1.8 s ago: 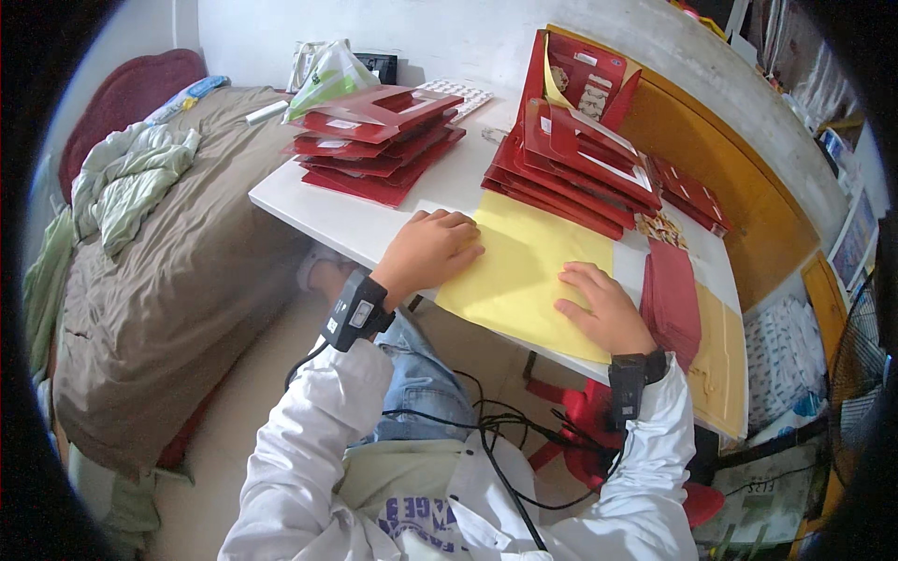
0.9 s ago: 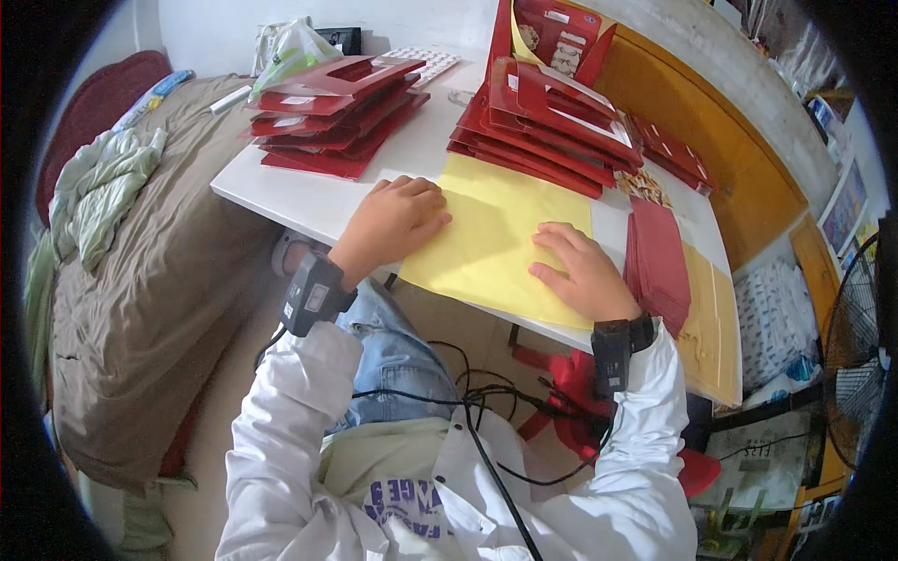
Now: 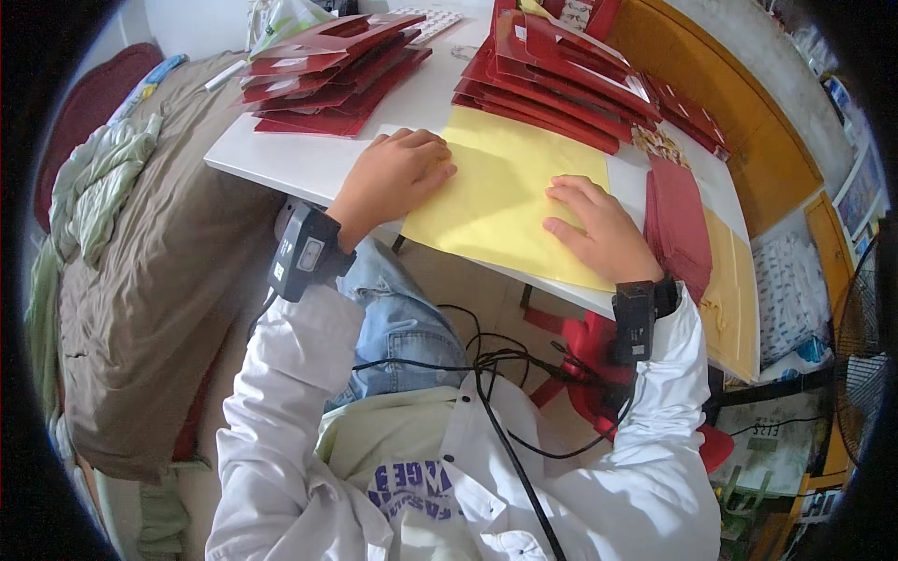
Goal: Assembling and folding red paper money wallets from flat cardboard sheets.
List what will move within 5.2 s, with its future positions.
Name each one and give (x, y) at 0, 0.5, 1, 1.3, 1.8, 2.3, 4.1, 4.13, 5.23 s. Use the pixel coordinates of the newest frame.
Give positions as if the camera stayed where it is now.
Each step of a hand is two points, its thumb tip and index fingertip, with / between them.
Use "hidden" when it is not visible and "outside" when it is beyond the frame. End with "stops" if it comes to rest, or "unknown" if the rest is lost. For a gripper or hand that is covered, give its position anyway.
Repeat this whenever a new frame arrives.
yellow paper sheet: (514, 195) (514, 195) (514, 195) (514, 195) (514, 195) (512, 202) (532, 207) (534, 210) (516, 197)
left hand: (445, 171)/(442, 157) (448, 172)/(442, 161) (450, 170)/(444, 159) (447, 174)/(443, 163) (449, 176)/(441, 165) (445, 178)/(441, 167) (505, 225)/(504, 208) (514, 234)/(511, 217) (612, 288)/(612, 241)

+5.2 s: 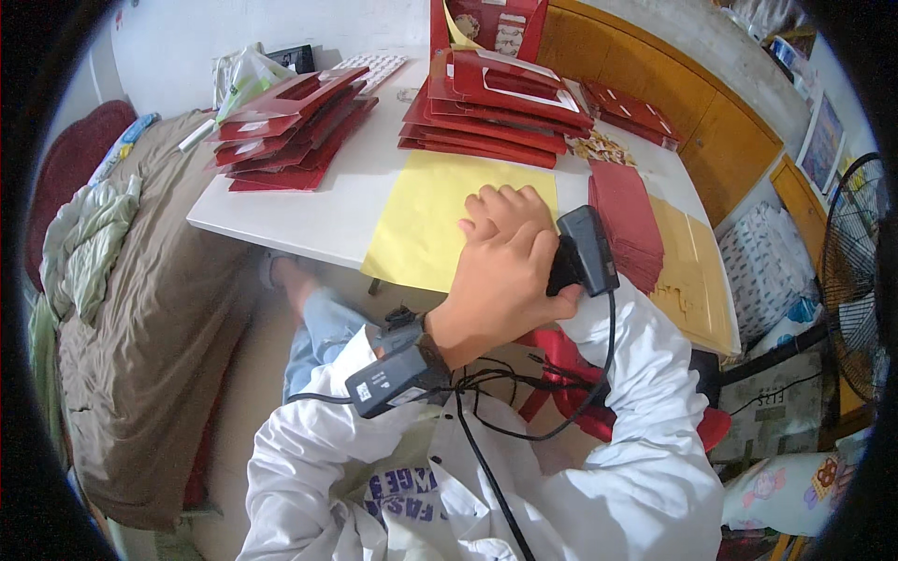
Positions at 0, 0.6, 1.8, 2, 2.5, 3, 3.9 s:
left hand: (558, 289)/(547, 246) (560, 289)/(544, 243) (544, 270)/(538, 234) (524, 275)/(508, 232) (455, 225)/(422, 169) (452, 223)/(424, 179) unknown
right hand: (464, 224)/(481, 212) (462, 201)/(477, 196) (489, 172)/(491, 177) (484, 196)/(490, 189) (461, 219)/(482, 166) (465, 217)/(481, 179) (457, 219)/(475, 183)

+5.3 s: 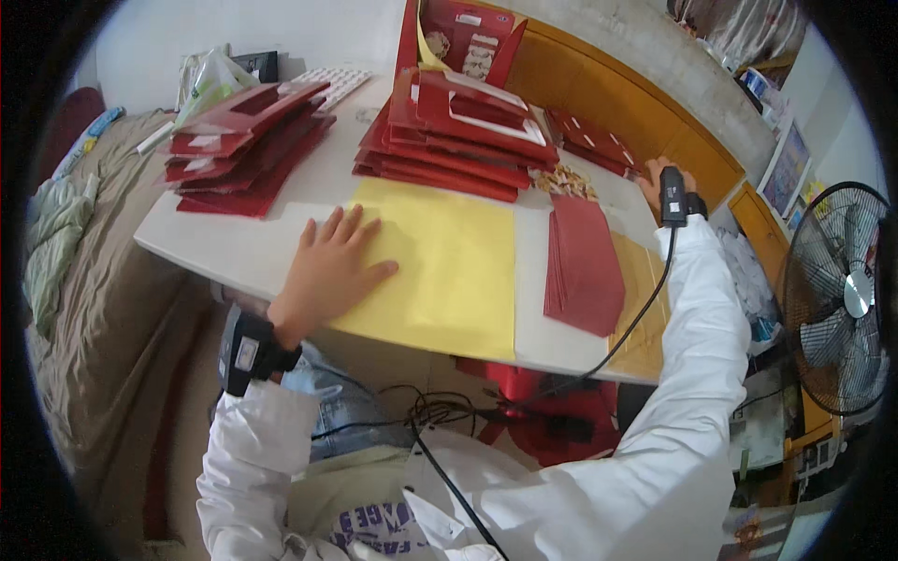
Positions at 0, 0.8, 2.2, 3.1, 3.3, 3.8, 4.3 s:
red die-cut cardboard sheet: (592, 139) (592, 139) (350, 25) (336, 226) (379, 281) (403, 259) (409, 259)
left hand: (389, 268)/(369, 222) (389, 298)/(370, 245) (332, 229)/(294, 165) (334, 355)/(347, 335) (325, 317)/(355, 293) (363, 319)/(371, 274) (380, 310)/(399, 268)
right hand: (639, 181)/(651, 169) (589, 166)/(593, 153) (644, 148)/(634, 105) (531, 267)/(490, 225) (561, 277)/(528, 245) (549, 265)/(535, 239) (441, 323)/(442, 267)

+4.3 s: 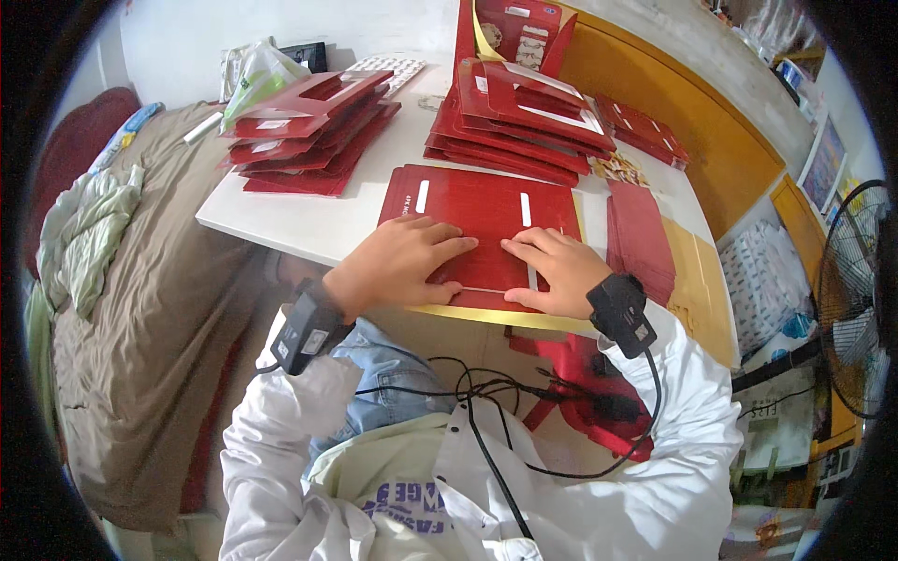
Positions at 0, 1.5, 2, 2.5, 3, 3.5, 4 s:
red die-cut cardboard sheet: (480, 236) (477, 249) (476, 249) (477, 249) (474, 254) (474, 253) (472, 243)
left hand: (453, 282)/(471, 243) (469, 255)/(476, 216) (470, 256)/(468, 246) (460, 250)/(467, 224) (459, 256)/(465, 222) (461, 266)/(476, 235) (456, 260)/(471, 236)
right hand: (508, 296)/(508, 244) (499, 261)/(498, 214) (503, 258)/(506, 249) (510, 252)/(508, 227) (504, 253)/(501, 224) (504, 263)/(499, 234) (506, 265)/(495, 250)

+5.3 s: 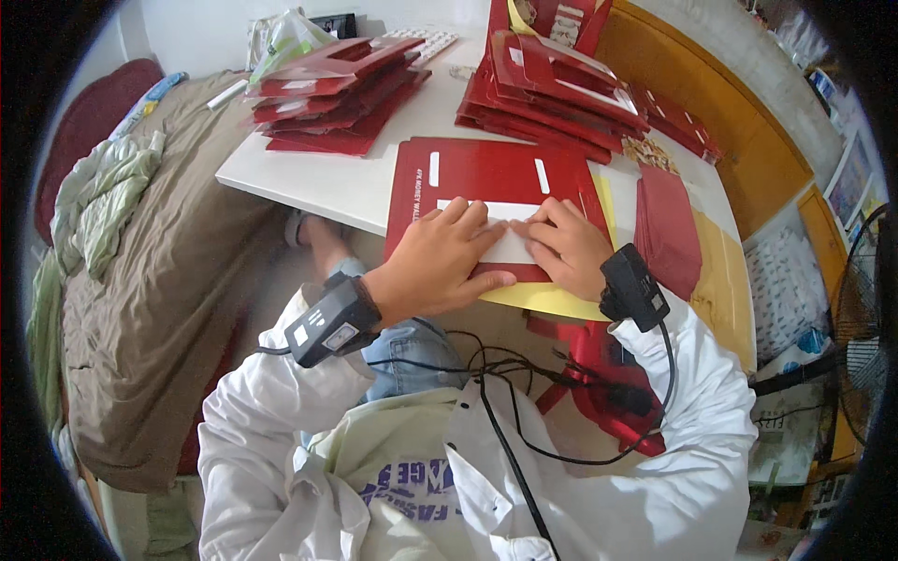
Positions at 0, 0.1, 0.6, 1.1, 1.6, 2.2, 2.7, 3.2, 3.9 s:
red die-cut cardboard sheet: (495, 210) (495, 211) (492, 235) (553, 198) (486, 228) (509, 219) (510, 219) (514, 231) (508, 232)
left hand: (507, 275)/(494, 224) (497, 274)/(494, 226) (497, 284)/(499, 246) (415, 244)/(475, 210) (468, 278)/(469, 267) (487, 260)/(502, 214) (488, 251)/(512, 217) (488, 227)/(508, 185) (495, 251)/(519, 222)
right hand: (536, 248)/(517, 229) (532, 250)/(515, 221) (561, 245)/(546, 231) (645, 176)/(642, 153) (603, 198)/(590, 172) (539, 274)/(539, 223) (543, 274)/(537, 218) (553, 225)/(544, 187) (538, 254)/(529, 232)

